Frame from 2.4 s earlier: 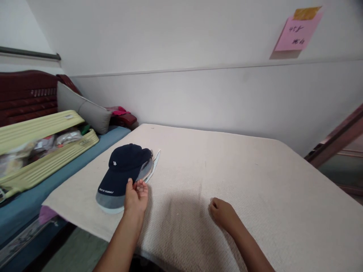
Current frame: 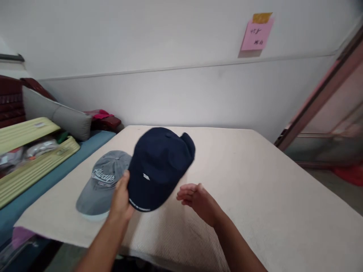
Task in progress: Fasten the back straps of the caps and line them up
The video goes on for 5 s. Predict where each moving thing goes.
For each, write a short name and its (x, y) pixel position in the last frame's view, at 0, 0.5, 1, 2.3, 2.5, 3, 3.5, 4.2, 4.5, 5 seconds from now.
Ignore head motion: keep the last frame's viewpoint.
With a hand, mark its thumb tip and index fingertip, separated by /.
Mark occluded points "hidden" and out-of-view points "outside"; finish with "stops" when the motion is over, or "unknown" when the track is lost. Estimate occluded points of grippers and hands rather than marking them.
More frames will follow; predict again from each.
navy blue baseball cap: (159, 166) (199, 225) (183, 232) (201, 233) (200, 234) (196, 237) (196, 239) (198, 244) (197, 243) (200, 246)
left hand: (130, 171)/(136, 168) (174, 187)/(184, 194) (171, 188)/(171, 196) (191, 191)/(192, 191) (195, 190)/(198, 192) (196, 195)/(197, 199) (194, 197)/(194, 199) (199, 204)/(199, 209) (198, 204)/(197, 205) (201, 210)/(195, 205)
right hand: (199, 183)/(185, 189) (225, 206)/(218, 201) (215, 232)/(197, 232) (227, 182)/(221, 182) (224, 188)/(222, 190) (210, 196)/(210, 203) (206, 203)/(207, 210) (207, 209)/(206, 216) (206, 210)/(203, 203) (204, 209)/(201, 206)

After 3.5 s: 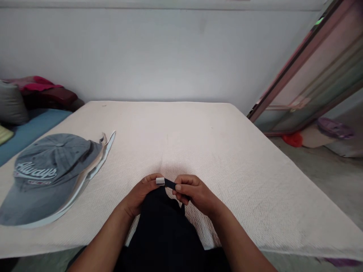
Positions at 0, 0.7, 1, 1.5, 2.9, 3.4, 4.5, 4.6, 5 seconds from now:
navy blue baseball cap: (162, 228) (165, 233) (164, 232) (167, 233) (168, 232) (168, 235) (167, 236) (168, 236) (168, 238)
left hand: (163, 181)/(163, 183) (168, 188)/(168, 193) (167, 188)/(167, 189) (170, 194)/(165, 189) (166, 189)/(165, 185) (169, 192)/(166, 193) (171, 198)/(172, 196) stops
right hand: (175, 187)/(177, 195) (176, 194)/(175, 201) (175, 195)/(172, 187) (173, 194)/(171, 190) (173, 190)/(177, 195) (174, 193)/(174, 193) (173, 194)/(168, 189) (173, 195)/(168, 189) (172, 197)/(169, 192)

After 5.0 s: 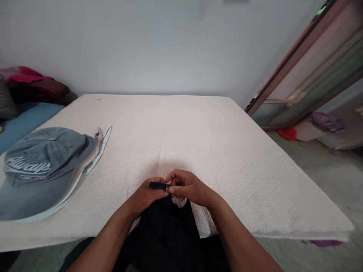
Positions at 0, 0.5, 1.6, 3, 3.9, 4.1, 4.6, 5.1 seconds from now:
left hand: (170, 191)/(170, 190) (167, 184)/(170, 192) (169, 190)/(166, 186) (161, 178)/(157, 182) (159, 186)/(155, 187) (159, 187)/(154, 188) (160, 186)/(154, 187) (165, 188)/(159, 188)
right hand: (170, 189)/(167, 184) (167, 189)/(167, 184) (171, 189)/(170, 180) (164, 179)/(172, 187) (162, 179)/(167, 189) (164, 177)/(168, 191) (162, 182)/(161, 182) (165, 186)/(162, 185)

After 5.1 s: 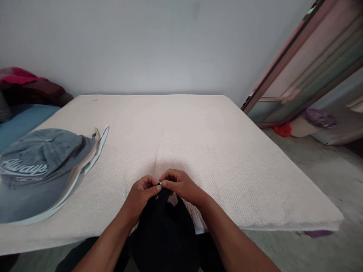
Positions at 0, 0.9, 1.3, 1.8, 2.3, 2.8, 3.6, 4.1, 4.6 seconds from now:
navy blue baseball cap: (164, 230) (166, 236) (166, 226) (170, 223) (169, 233) (168, 238) (168, 241) (169, 232) (188, 195)
left hand: (163, 185)/(157, 186) (162, 193)/(159, 194) (165, 195)/(159, 198) (167, 187)/(166, 194) (164, 189)/(162, 195) (160, 197)/(157, 185) (156, 181)/(164, 195) (152, 175)/(158, 181) (148, 160)/(167, 162)
right hand: (163, 184)/(160, 183) (164, 191)/(159, 189) (166, 190)/(160, 189) (167, 189)/(162, 188) (163, 184)/(160, 185) (169, 175)/(164, 179) (161, 184)/(160, 182) (188, 191)/(181, 195) (222, 175)/(219, 172)

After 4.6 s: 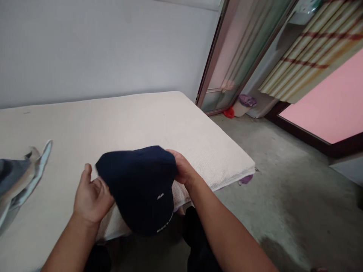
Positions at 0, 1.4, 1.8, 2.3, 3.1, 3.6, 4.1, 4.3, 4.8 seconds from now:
navy blue baseball cap: (142, 185) (157, 113) (184, 113) (186, 115) stops
gray "Always" baseball cap: (9, 172) (9, 172) (9, 172) (9, 172) (9, 172) (9, 172) (9, 172) (9, 172) outside
left hand: (93, 165)/(116, 162) (125, 174)/(129, 169) (124, 179)/(128, 174) (126, 175)/(128, 173) outside outside outside outside outside
right hand: (164, 159)/(164, 157) (178, 120)/(183, 125) (198, 116)/(197, 117) unknown

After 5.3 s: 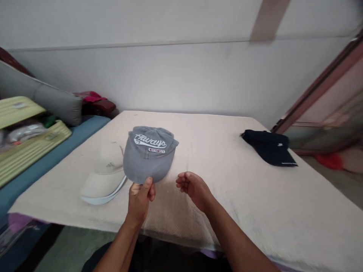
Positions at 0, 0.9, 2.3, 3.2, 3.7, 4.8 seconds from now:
gray "Always" baseball cap: (149, 152) (197, 204) (187, 211) (198, 210) (199, 207) (211, 222)
left hand: (151, 177)/(149, 190) (179, 192)/(185, 196) (182, 189)/(183, 184) (181, 184)/(185, 176) (187, 182)/(186, 175) (203, 185)/(203, 185)
right hand: (187, 173)/(181, 176) (238, 190)/(226, 176) (272, 205)/(243, 186) (251, 206)/(234, 186) (245, 201)/(232, 182) (250, 167)/(247, 165)

